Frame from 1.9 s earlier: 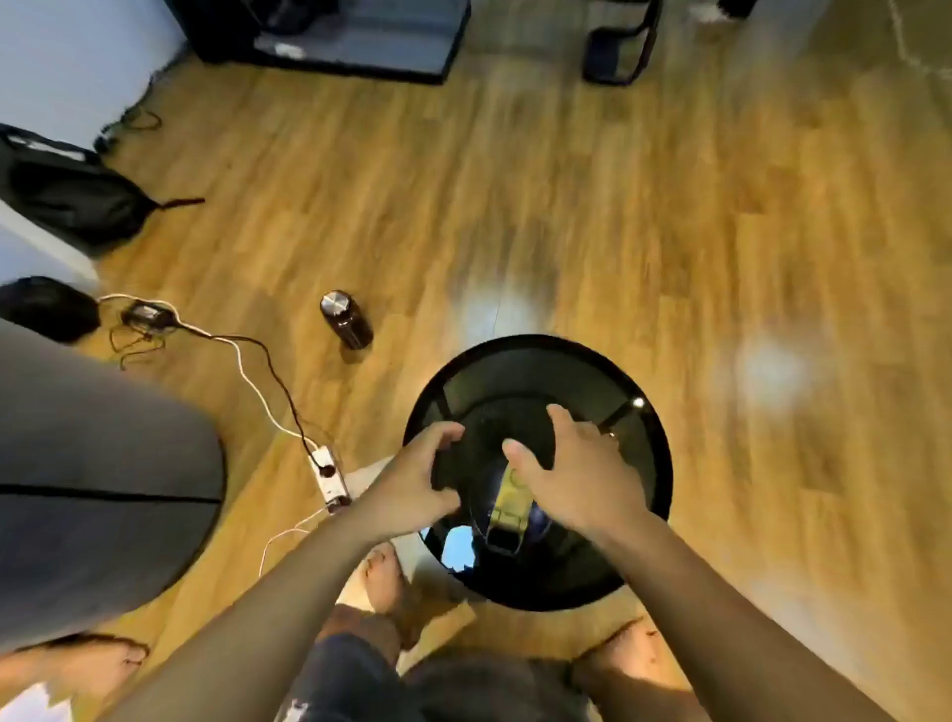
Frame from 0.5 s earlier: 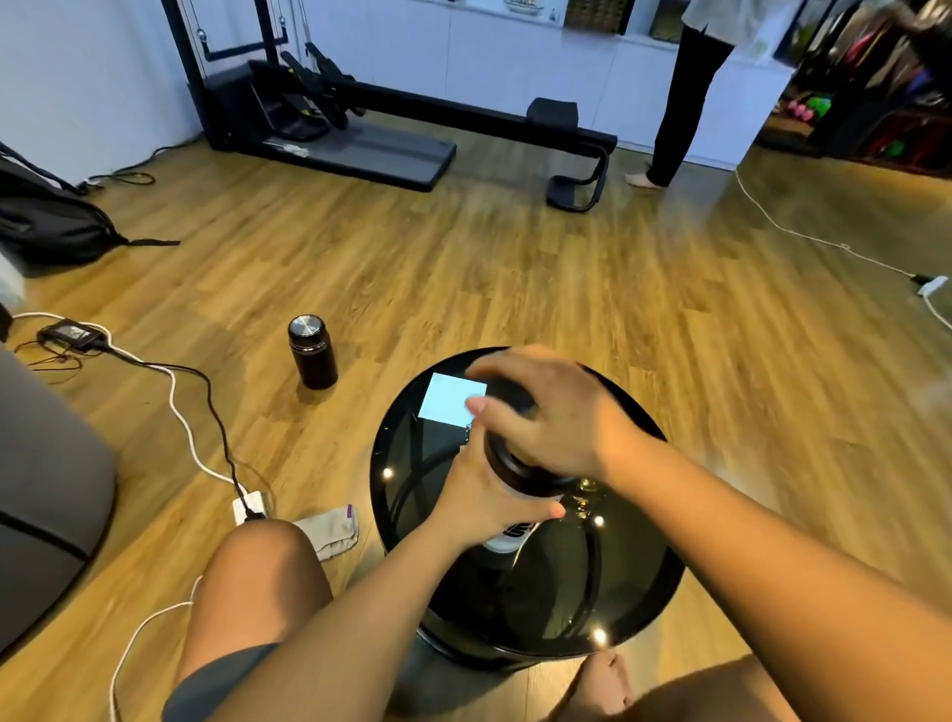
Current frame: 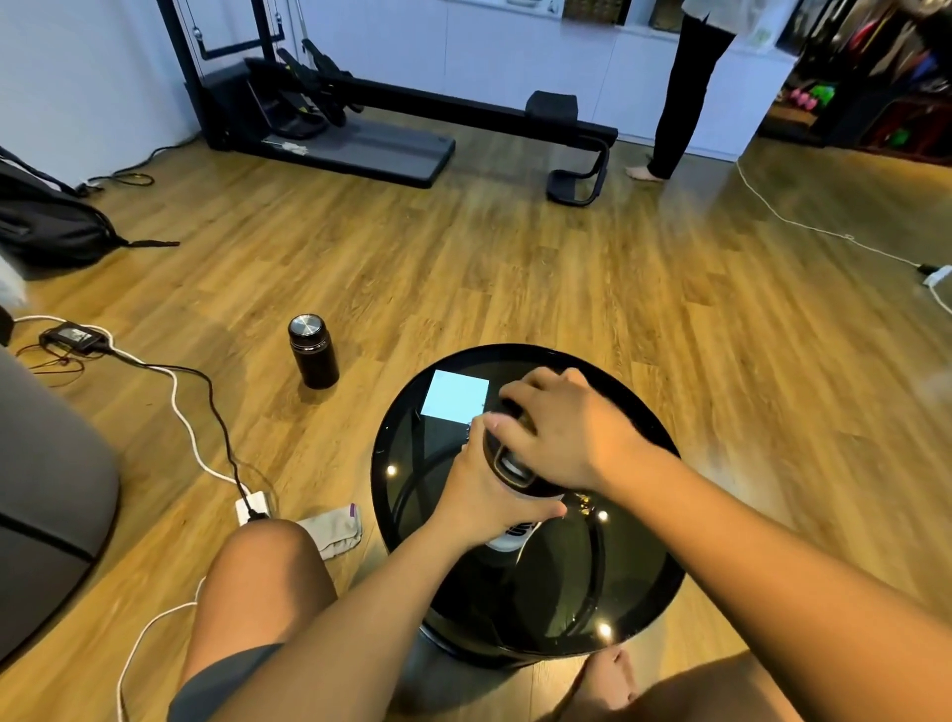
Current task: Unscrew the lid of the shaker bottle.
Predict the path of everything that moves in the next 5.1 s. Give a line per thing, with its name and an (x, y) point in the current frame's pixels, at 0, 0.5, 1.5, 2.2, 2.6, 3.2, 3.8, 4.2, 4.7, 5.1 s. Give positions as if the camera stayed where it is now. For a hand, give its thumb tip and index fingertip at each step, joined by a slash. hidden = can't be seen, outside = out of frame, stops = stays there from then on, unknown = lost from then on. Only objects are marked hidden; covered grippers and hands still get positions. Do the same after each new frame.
right hand: (491, 421)/(492, 402) (453, 452)/(446, 415) (484, 439)/(482, 393) (467, 441)/(473, 426) (465, 421)/(459, 402) (474, 418)/(474, 389) (489, 398)/(493, 371) (486, 414)/(491, 376) (485, 395)/(481, 373) (495, 399)/(502, 368)

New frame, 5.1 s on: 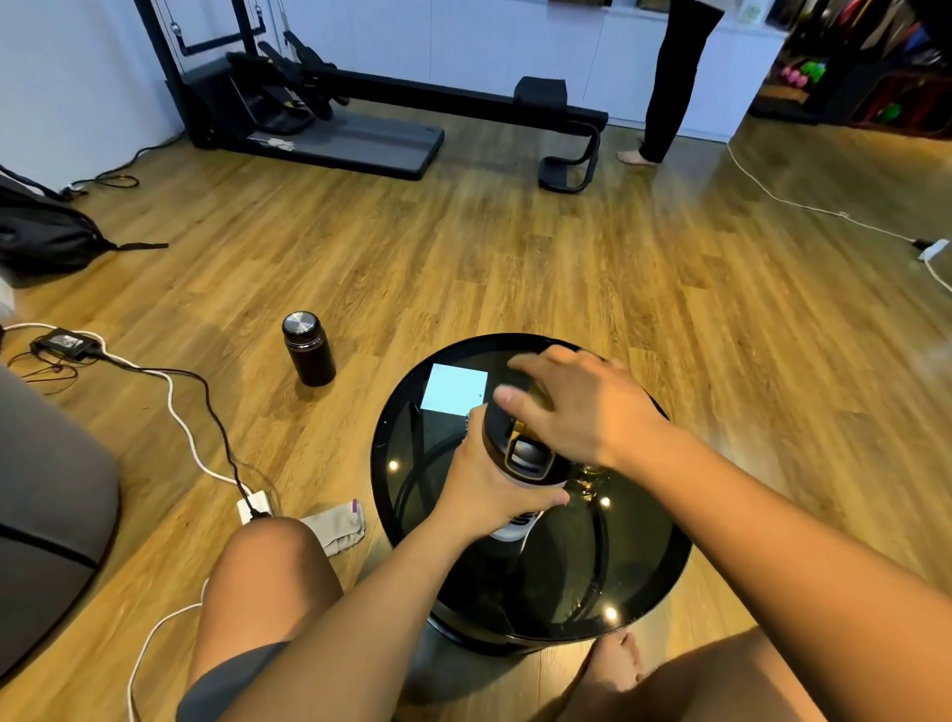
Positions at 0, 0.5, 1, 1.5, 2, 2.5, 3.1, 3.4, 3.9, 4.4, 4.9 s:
translucent plastic shaker bottle: (516, 491) (517, 490) (515, 491) (518, 491) (518, 490) (519, 492) (518, 487) (520, 488) (520, 489) (517, 484) (526, 462)
black shaker lid with gold flip cap: (531, 432) (531, 429) (530, 430) (532, 432) (533, 429) (534, 433) (530, 433) (531, 427) (529, 431) (531, 425) (684, 445)
right hand: (492, 388)/(498, 356) (483, 383)/(486, 345) (474, 424)/(473, 380) (499, 403)/(515, 349) (481, 417)/(497, 335) (497, 418)/(519, 353) (510, 456)/(495, 391) (493, 440)/(540, 383) (489, 441)/(496, 393) (518, 477)/(487, 343) (699, 454)/(689, 412)

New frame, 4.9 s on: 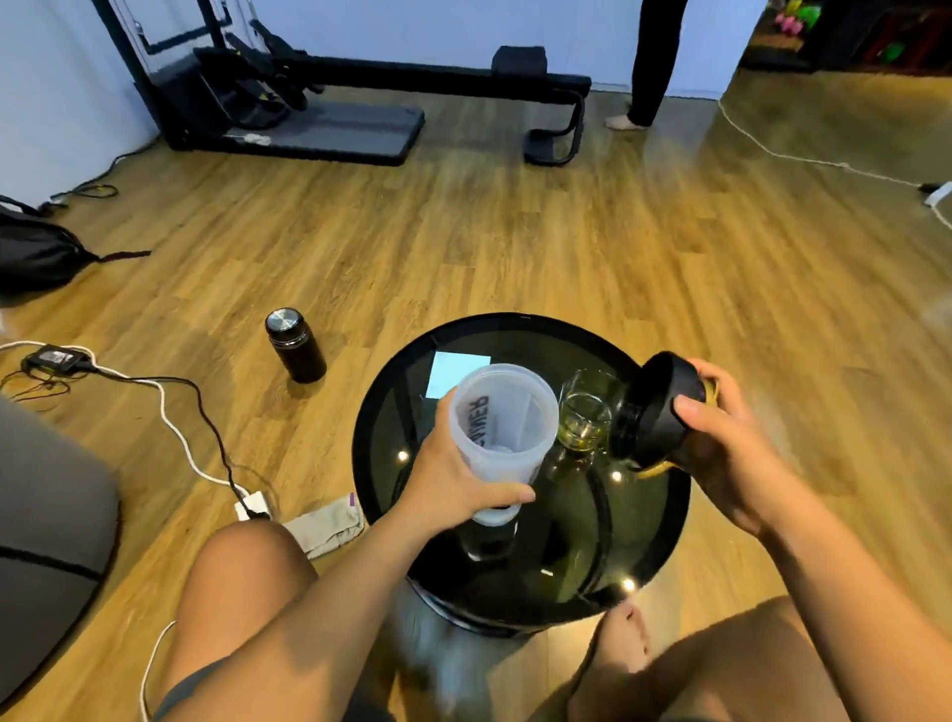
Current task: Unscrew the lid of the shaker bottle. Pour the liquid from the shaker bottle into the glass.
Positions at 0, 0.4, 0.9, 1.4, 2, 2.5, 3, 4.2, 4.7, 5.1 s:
translucent plastic shaker bottle: (500, 444) (513, 441) (545, 382) (521, 372) (513, 366) (511, 361) (510, 358) (510, 352) stops
black shaker lid with gold flip cap: (659, 414) (661, 495) (639, 500) stops
left hand: (533, 493)/(478, 391) (546, 468)/(501, 377) (566, 434)/(582, 351) (537, 424)/(561, 332) (528, 418)/(553, 324) (525, 416)/(552, 322) (526, 412)/(551, 319) (525, 408)/(553, 314) stops
right hand: (671, 422)/(665, 378) (695, 461)/(637, 457) (672, 461)/(620, 459) stops

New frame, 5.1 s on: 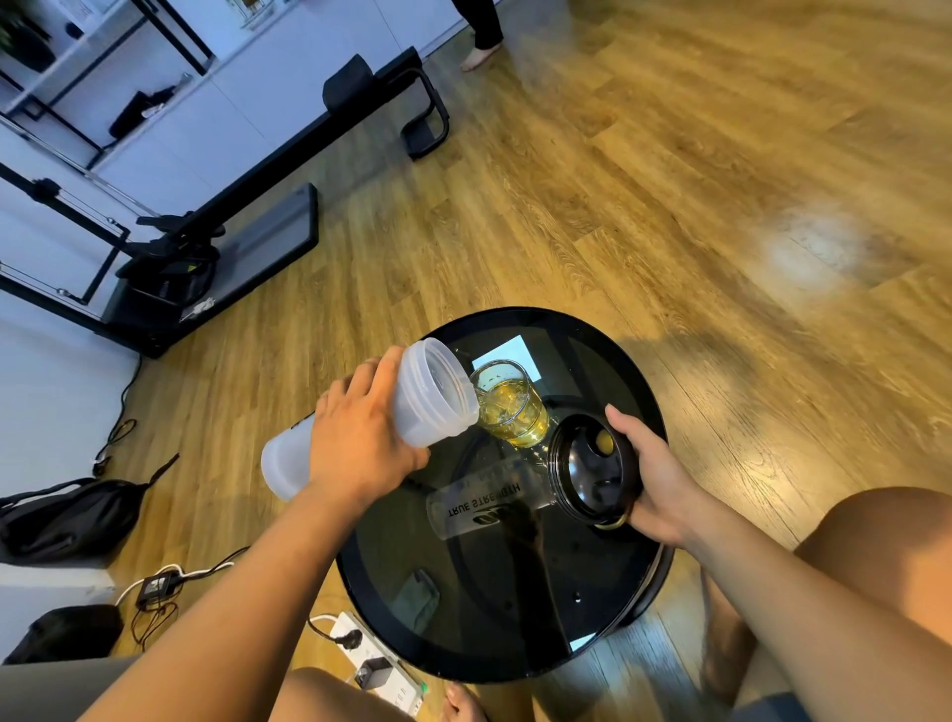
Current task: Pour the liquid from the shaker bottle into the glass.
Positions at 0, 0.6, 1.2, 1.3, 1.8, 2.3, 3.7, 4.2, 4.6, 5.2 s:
translucent plastic shaker bottle: (372, 415) (366, 414) (364, 409) (363, 409) (359, 403) (346, 376) (351, 363) (347, 369) (351, 372) (379, 458)
left hand: (425, 456)/(400, 351) (421, 452)/(396, 350) (420, 445)/(397, 344) (419, 444)/(396, 343) (416, 438)/(401, 340) (409, 409)/(407, 322) (404, 407)/(426, 321) (403, 412)/(419, 324) (409, 412)/(421, 324) (426, 456)/(330, 411)

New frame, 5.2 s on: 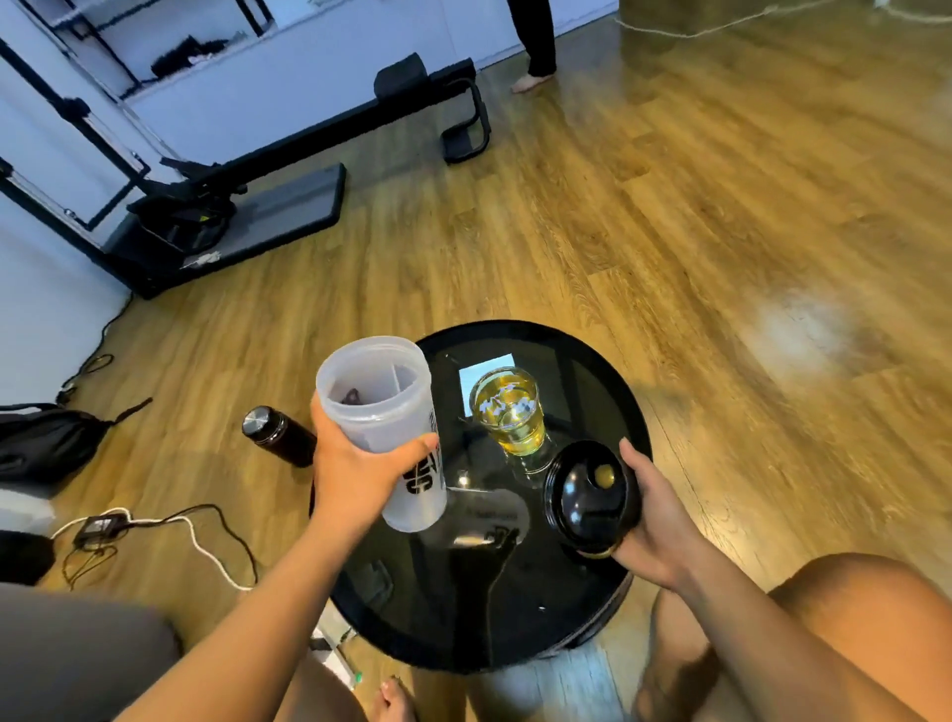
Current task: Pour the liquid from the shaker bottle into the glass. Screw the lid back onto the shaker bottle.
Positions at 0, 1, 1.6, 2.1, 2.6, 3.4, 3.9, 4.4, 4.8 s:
translucent plastic shaker bottle: (390, 432) (373, 508) (367, 543) (358, 547) (372, 539) (373, 548) (377, 548) (372, 551) (381, 554)
black shaker lid with gold flip cap: (592, 497) (536, 517) (303, 493) (318, 493) (313, 489) (324, 501) (303, 513) (308, 510) (327, 510)
left hand: (436, 439)/(351, 378) (426, 537)/(328, 476) (409, 520)/(325, 451) (398, 531)/(322, 462) (402, 514)/(317, 464) (407, 539)/(343, 462) (410, 539)/(339, 462) (408, 540)/(340, 466) (421, 549)/(349, 470)
right hand: (613, 442)/(565, 461) (537, 454)/(515, 483) (269, 557)/(268, 450) (297, 559)/(281, 460) (262, 528)/(287, 442) (294, 561)/(293, 467) (247, 453)/(353, 444) (262, 494)/(334, 441) (260, 523)/(308, 423)

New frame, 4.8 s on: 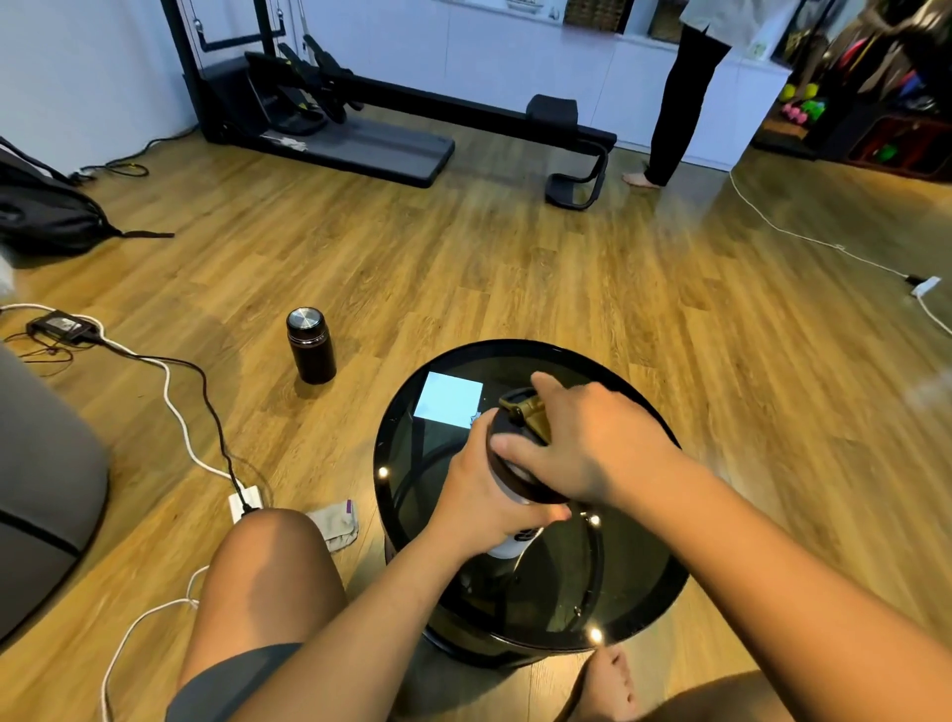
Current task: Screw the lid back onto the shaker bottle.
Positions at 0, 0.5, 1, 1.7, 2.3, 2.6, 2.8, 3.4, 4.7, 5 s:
left hand: (567, 517)/(508, 421) (566, 515)/(506, 407) (551, 507)/(512, 432) (561, 512)/(511, 417) (564, 513)/(517, 415) (564, 513)/(514, 414) (569, 511)/(515, 425) (561, 494)/(506, 427) (563, 498)/(498, 419) (536, 512)/(518, 402)
right hand: (493, 429)/(533, 369) (487, 452)/(518, 400) (515, 503)/(476, 445) (482, 450)/(492, 394) (503, 485)/(504, 397) (490, 454)/(499, 401) (484, 420)/(526, 385) (505, 407)/(551, 349) (491, 428)/(519, 374) (503, 449)/(504, 403)

